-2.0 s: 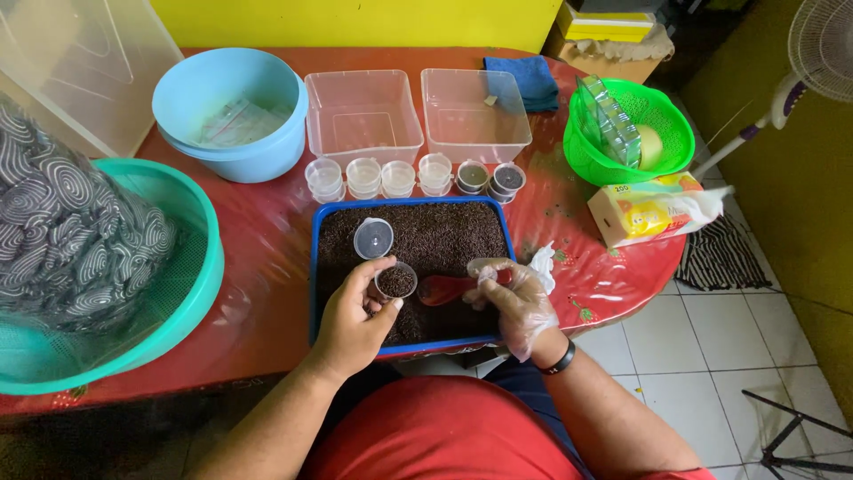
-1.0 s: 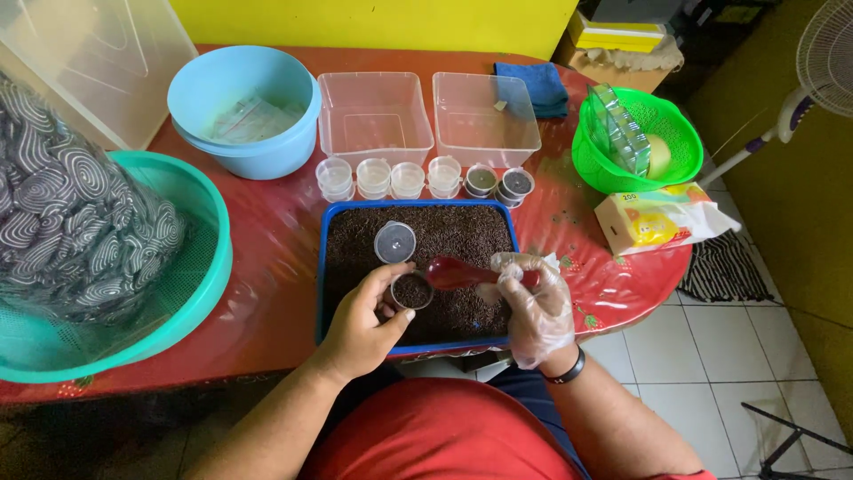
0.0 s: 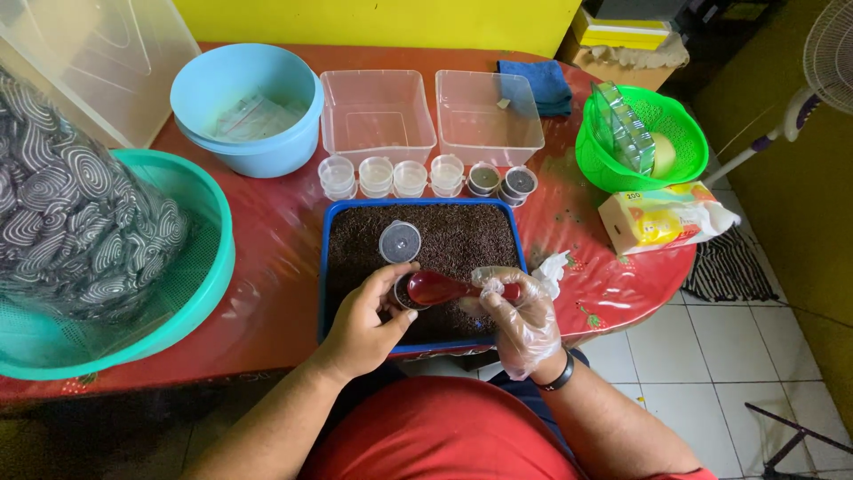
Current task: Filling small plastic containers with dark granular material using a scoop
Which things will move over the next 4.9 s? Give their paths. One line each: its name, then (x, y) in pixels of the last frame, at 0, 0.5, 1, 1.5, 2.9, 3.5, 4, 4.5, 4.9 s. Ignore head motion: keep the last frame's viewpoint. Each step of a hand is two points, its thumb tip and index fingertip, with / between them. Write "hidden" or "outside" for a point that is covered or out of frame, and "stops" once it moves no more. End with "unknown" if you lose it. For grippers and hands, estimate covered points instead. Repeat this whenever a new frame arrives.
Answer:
red plastic spoon: (446, 288) (459, 282) (449, 283) (472, 281) (440, 289) (456, 280) (448, 297) (446, 297) (454, 288)
left hand: (414, 312)/(411, 264) (412, 310)/(408, 264) (411, 310)/(410, 264) (411, 310)/(387, 283) (418, 314)/(394, 282) (414, 316)/(397, 281) stops
right hand: (487, 295)/(483, 289) (503, 292)/(493, 287) (491, 287)/(487, 280) (521, 277)/(520, 273) (482, 286)/(471, 286) (507, 282)/(492, 279) (498, 299)/(486, 294) (514, 312)/(479, 298) (508, 285)/(495, 281)

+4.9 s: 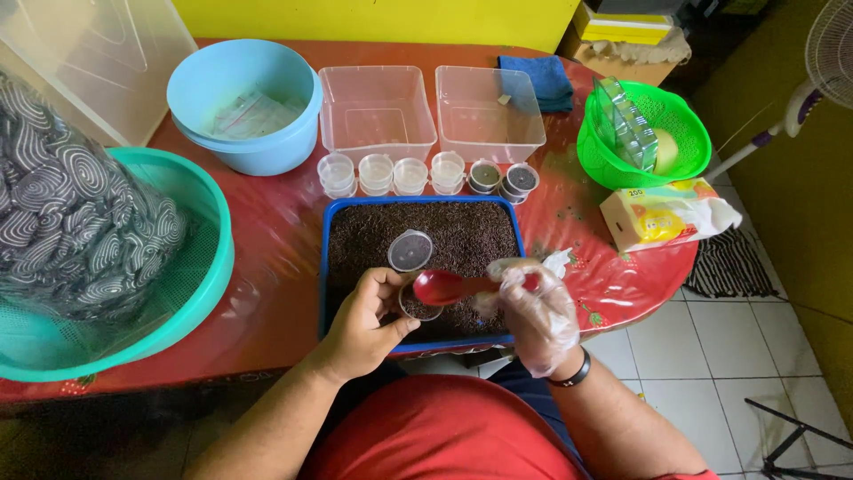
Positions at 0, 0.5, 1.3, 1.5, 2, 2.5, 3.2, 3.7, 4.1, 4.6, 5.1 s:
red plastic spoon: (456, 287) (475, 291) (451, 287) (451, 286) (448, 291) (452, 283) (445, 287) (437, 290) (487, 262) (513, 272) (475, 311)
left hand: (420, 319)/(403, 281) (417, 317)/(385, 288) (417, 319)/(387, 273) (417, 318)/(387, 273) (416, 318)/(389, 272) (411, 312)/(393, 267) (408, 311)/(396, 266) (409, 313)/(397, 265) (409, 316)/(396, 264) (408, 310)/(406, 276) (411, 312)/(405, 300)
right hand: (510, 283)/(497, 279) (530, 274)/(513, 283) (500, 272)/(486, 276) (496, 268)/(481, 270) (490, 271)/(476, 277) (501, 284)/(484, 288) (495, 290)/(479, 293) (482, 285)/(472, 289) (533, 268)/(535, 265) (532, 284)/(538, 288) (500, 311)/(499, 304)

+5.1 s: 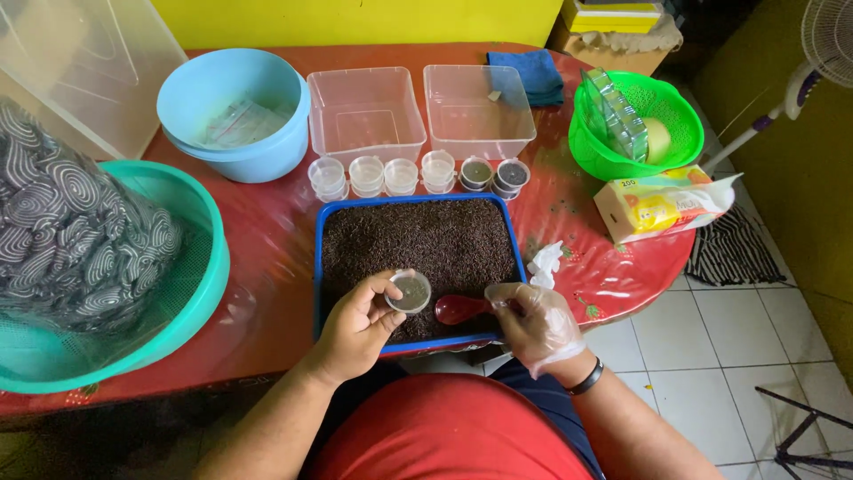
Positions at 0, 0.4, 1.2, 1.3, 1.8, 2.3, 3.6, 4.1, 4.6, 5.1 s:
small lidded cup of dark granules: (408, 292) (415, 298) (421, 307) (421, 310) (422, 319) (424, 317) (477, 164) hidden hidden hidden
left hand: (404, 311)/(398, 300) (412, 316)/(407, 303) (425, 320)/(417, 296) (425, 320)/(418, 299) (428, 327)/(417, 304) (408, 321)/(415, 313) (411, 315)/(413, 291) (411, 316)/(414, 294) stops
right hand: (494, 307)/(493, 300) (448, 324)/(447, 285) (427, 313)/(418, 289) (428, 315)/(419, 291) (425, 320)/(411, 303) (435, 325)/(418, 307) (470, 170)/(488, 169) (429, 169)/(429, 143) (426, 165)/(428, 158) (432, 166)/(438, 157)

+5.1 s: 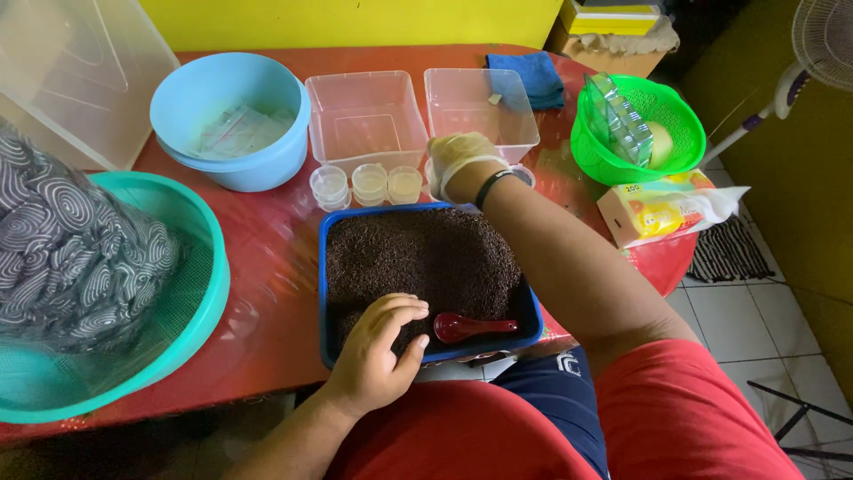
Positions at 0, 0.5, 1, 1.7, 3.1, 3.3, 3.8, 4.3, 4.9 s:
small clear lidded cup: (436, 173) (380, 315) (352, 341) stops
small clear lidded cup: (441, 193) (441, 193) (441, 193) hidden (471, 345) (464, 346) (459, 352) (449, 354) (421, 343)
left hand: (421, 336)/(427, 313) (303, 299)/(301, 282) (320, 312)/(325, 297) (315, 328)/(327, 308) (472, 397)/(459, 340) (488, 377)/(463, 329) (464, 379)/(453, 337) (454, 374)/(442, 345) (409, 362)/(422, 329)
right hand: (434, 174)/(440, 165) (388, 329)/(358, 294) (371, 310)/(366, 271) (447, 186)/(440, 185) (480, 365)/(464, 317) (499, 362)/(470, 314) (462, 392)/(460, 323) (522, 278)/(519, 252) (571, 269)/(572, 257)

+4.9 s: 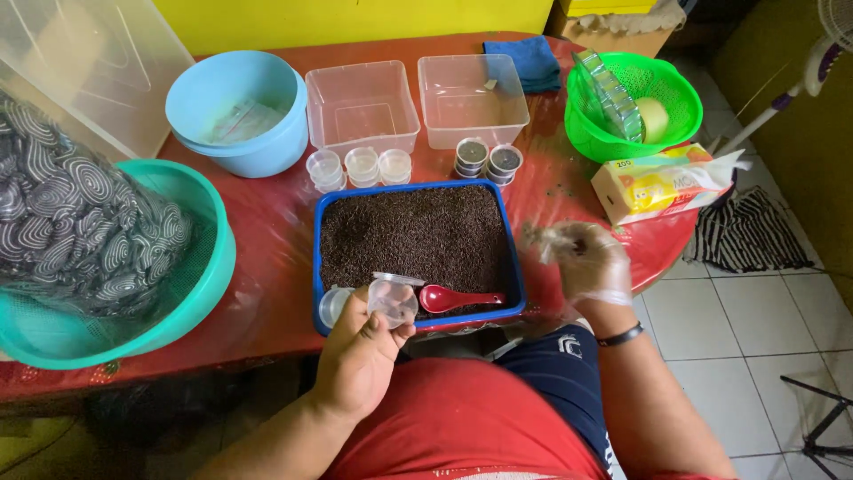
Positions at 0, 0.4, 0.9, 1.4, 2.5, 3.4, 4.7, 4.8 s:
small clear lidded cup: (392, 303) (421, 323) (442, 327) (402, 263) (434, 281) (406, 276) stops
crumpled white tissue: (544, 244) (462, 346) (455, 323) (457, 254) (436, 279) (449, 269) (459, 261) (456, 252)
left hand: (377, 317)/(395, 292) (427, 359)/(408, 308) (446, 355)/(427, 310) (414, 279)/(392, 240) (442, 305)/(427, 262) (383, 271)/(409, 260) (398, 271)/(408, 255) (397, 270)/(408, 255)
right hand: (554, 242)/(556, 231) (470, 343)/(476, 339) (445, 320)/(458, 312) (450, 259)/(444, 248) (444, 294)/(435, 295) (445, 274)/(441, 271) (466, 260)/(470, 261) (470, 253)/(472, 259)

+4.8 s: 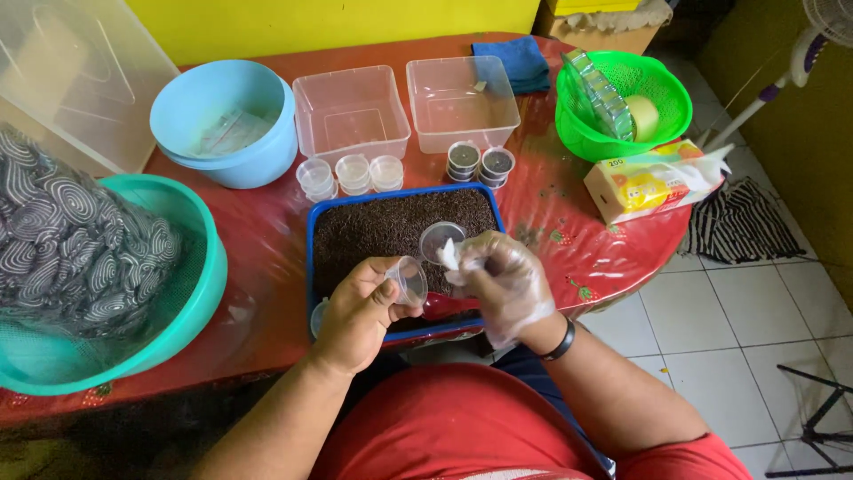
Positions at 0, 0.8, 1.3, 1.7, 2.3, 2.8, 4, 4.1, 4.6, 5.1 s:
small clear lidded cup: (407, 281) (398, 301) (422, 293) (424, 303) (424, 295) (430, 293) (433, 294) (434, 294) (423, 289) (424, 303)
crumpled white tissue: (450, 259) (462, 292) (428, 278) (431, 280) (482, 266) (435, 287) (436, 288) (437, 290) (455, 284) (476, 315)
left hand: (391, 280)/(403, 263) (367, 320)/(392, 271) (409, 320)/(406, 273) (417, 315)/(413, 279) (409, 296)/(413, 280) (433, 308)/(427, 282) (435, 314)/(426, 277) (436, 315)/(425, 276) (416, 303)/(416, 269) (424, 329)/(408, 283)
right hand: (465, 259)/(467, 266) (479, 288)/(466, 288) (441, 275)/(444, 277) (447, 276)/(440, 283) (496, 263)/(486, 263) (449, 294)/(438, 298) (442, 290)/(438, 289) (451, 295)/(445, 291) (464, 284)/(461, 288) (479, 303)/(476, 306)

